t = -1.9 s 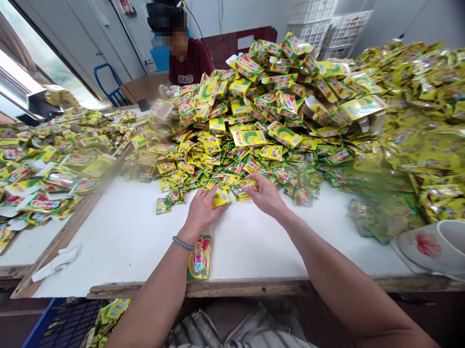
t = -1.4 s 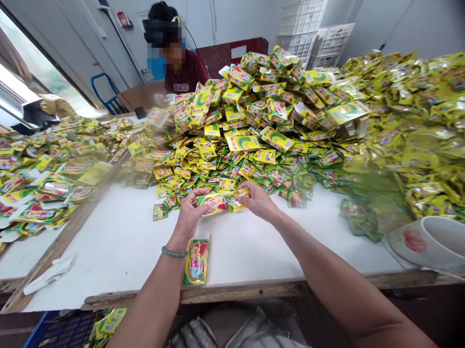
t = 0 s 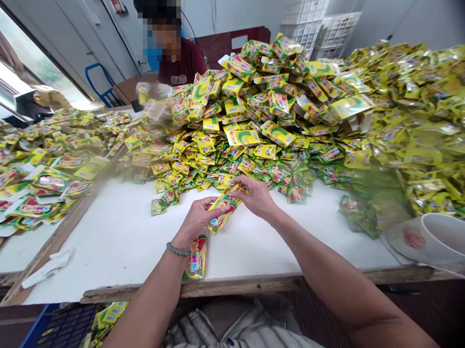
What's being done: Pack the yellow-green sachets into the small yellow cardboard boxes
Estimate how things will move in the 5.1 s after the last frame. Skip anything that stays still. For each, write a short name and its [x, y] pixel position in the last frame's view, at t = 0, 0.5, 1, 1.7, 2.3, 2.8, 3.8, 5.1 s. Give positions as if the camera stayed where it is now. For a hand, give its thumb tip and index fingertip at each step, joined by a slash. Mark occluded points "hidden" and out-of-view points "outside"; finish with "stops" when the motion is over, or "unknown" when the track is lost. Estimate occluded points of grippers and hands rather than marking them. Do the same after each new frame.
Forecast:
left hand: [230, 208]/[228, 201] [228, 203]/[225, 197] [224, 197]/[217, 192] [222, 199]/[214, 191] [220, 199]/[208, 192] [223, 200]/[213, 194] [213, 193]/[203, 191] [215, 195]/[210, 185]
right hand: [230, 190]/[230, 186] [232, 188]/[230, 188] [225, 195]/[224, 187] [225, 195]/[226, 200] [218, 198]/[223, 201] [222, 200]/[224, 200] [218, 200]/[210, 192] [221, 190]/[229, 197]

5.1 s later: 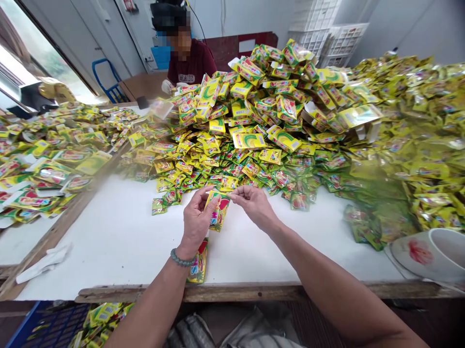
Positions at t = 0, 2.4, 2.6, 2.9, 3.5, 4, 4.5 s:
small yellow cardboard box: [197, 261] [197, 261] [197, 261] [208, 253] [219, 210] [218, 215] [219, 221]
yellow sachet: hidden hidden hidden hidden [245, 198] [244, 207] [242, 192]
right hand: [225, 193]/[233, 200] [255, 187]/[252, 176] [259, 181]/[254, 179] [229, 197]/[225, 180] [249, 185]/[244, 183] [243, 210]/[251, 203] [240, 186]/[244, 188]

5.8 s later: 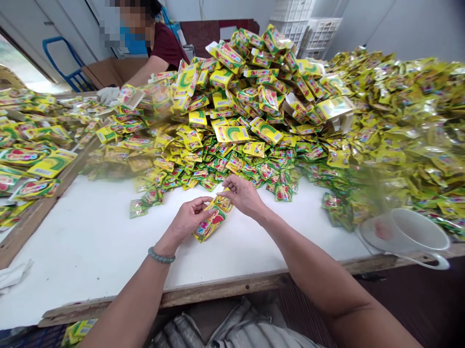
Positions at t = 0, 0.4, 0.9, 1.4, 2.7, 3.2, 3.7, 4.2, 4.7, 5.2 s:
small yellow cardboard box: [210, 223] [209, 220] [208, 222] [206, 220] [204, 219] [203, 218] [203, 217] [208, 222] [206, 220] [204, 221]
yellow sachet: [223, 203] [228, 190] [222, 201] [219, 198] [217, 198] [216, 197] [215, 197] hidden hidden hidden
green sachet: hidden hidden hidden hidden [233, 186] [233, 197] [234, 184] [222, 202] [220, 195] [216, 197]
left hand: [220, 210]/[215, 200] [218, 207]/[213, 198] [217, 207]/[213, 198] [215, 204]/[212, 198] [213, 202]/[208, 196] [211, 201]/[206, 196] [211, 201]/[206, 196] [217, 209]/[215, 200] [217, 205]/[212, 195] [215, 204]/[214, 198]
right hand: [218, 192]/[225, 188] [223, 180]/[233, 181] [219, 192]/[226, 189] [222, 184]/[223, 181] [232, 186]/[232, 175] [230, 199]/[237, 196] [227, 180]/[232, 184] [220, 199]/[219, 197] [216, 194]/[222, 188] [216, 193]/[220, 197]

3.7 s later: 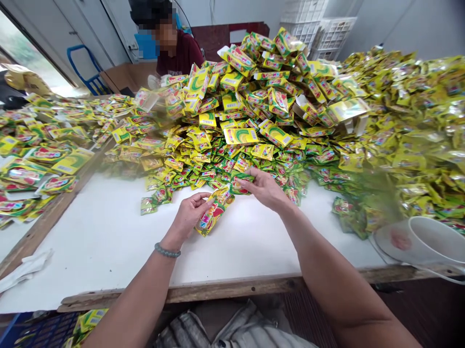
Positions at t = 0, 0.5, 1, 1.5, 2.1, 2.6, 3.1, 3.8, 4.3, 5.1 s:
small yellow cardboard box: [210, 217] [215, 222] [213, 219] [211, 220] [211, 220] [212, 220] [214, 205] [212, 212] [214, 217] [216, 216]
green sachet: [241, 185] [229, 202] [227, 196] [223, 197] [219, 202] hidden hidden hidden hidden hidden
left hand: [219, 201]/[214, 196] [225, 209]/[222, 200] [224, 205]/[219, 196] [223, 204]/[221, 198] [221, 202]/[220, 198] [222, 203]/[220, 200] [217, 196]/[208, 183] [217, 196]/[206, 190] [220, 200]/[216, 193] [220, 201]/[219, 192]
right hand: [235, 181]/[239, 185] [227, 199]/[226, 197] [224, 194]/[229, 189] [223, 194]/[227, 198] [220, 202]/[221, 209] [222, 207]/[212, 190] [225, 192]/[226, 184] [218, 195]/[217, 191] [216, 195]/[219, 198] [221, 198]/[218, 201]

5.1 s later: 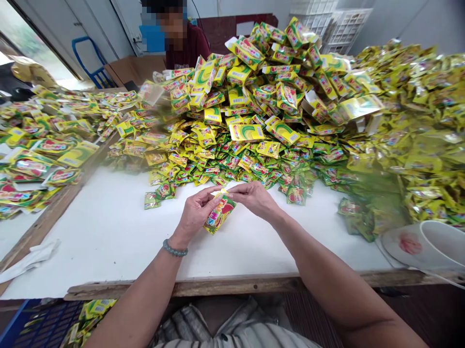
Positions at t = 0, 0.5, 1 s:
left hand: [224, 198]/[223, 188] [221, 197]/[221, 188] [215, 190]/[212, 185]
right hand: [225, 195]/[222, 198] [225, 201]/[216, 202] [216, 196]/[214, 193]

